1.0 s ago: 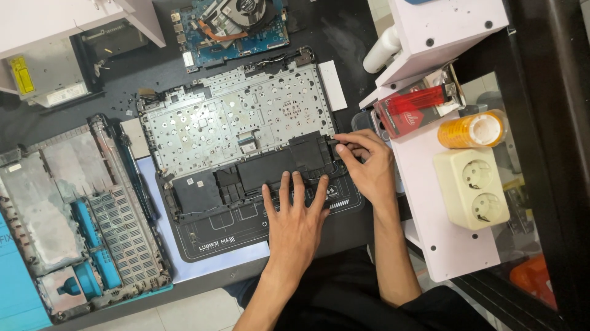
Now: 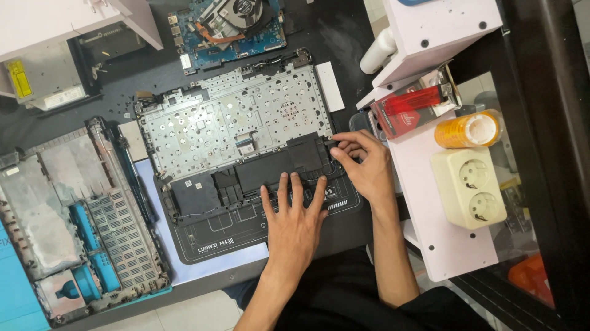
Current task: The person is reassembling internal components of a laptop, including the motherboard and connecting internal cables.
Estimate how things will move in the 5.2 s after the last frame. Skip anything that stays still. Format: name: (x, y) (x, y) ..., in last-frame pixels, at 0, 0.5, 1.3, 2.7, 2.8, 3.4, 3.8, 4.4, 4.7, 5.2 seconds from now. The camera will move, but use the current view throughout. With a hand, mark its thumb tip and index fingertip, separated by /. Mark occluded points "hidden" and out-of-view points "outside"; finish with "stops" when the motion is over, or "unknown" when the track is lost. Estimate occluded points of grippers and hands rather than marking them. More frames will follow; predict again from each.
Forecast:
left hand: (324, 210)/(322, 177) (325, 210)/(322, 177) (257, 205)/(250, 180) (171, 219)/(169, 197) (169, 219)/(168, 198) (167, 217)/(164, 200) (165, 215)/(162, 199) (173, 213)/(163, 200) (175, 213)/(165, 199) (268, 199)/(255, 175)
right hand: (333, 151)/(335, 138) (334, 150)/(336, 139) (324, 161)/(331, 146) (324, 163)/(330, 148) (324, 163)/(329, 148) (324, 164)/(330, 145) stops

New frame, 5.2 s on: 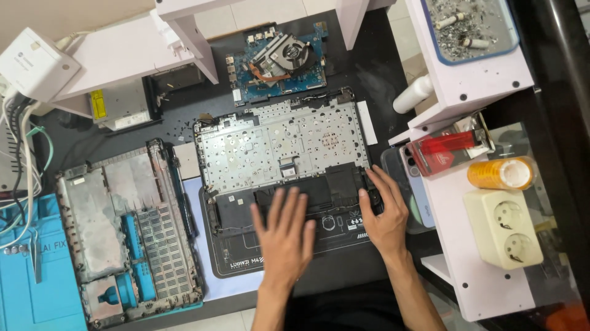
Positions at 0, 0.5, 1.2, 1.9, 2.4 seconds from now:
left hand: (309, 219)/(299, 196) (309, 215)/(303, 196) (254, 108)/(249, 91) (253, 79)/(243, 62) (255, 85)/(246, 67)
right hand: (364, 191)/(371, 172) (349, 174)/(349, 162) (320, 67)/(316, 60) (288, 59)/(304, 43) (292, 50)/(302, 47)

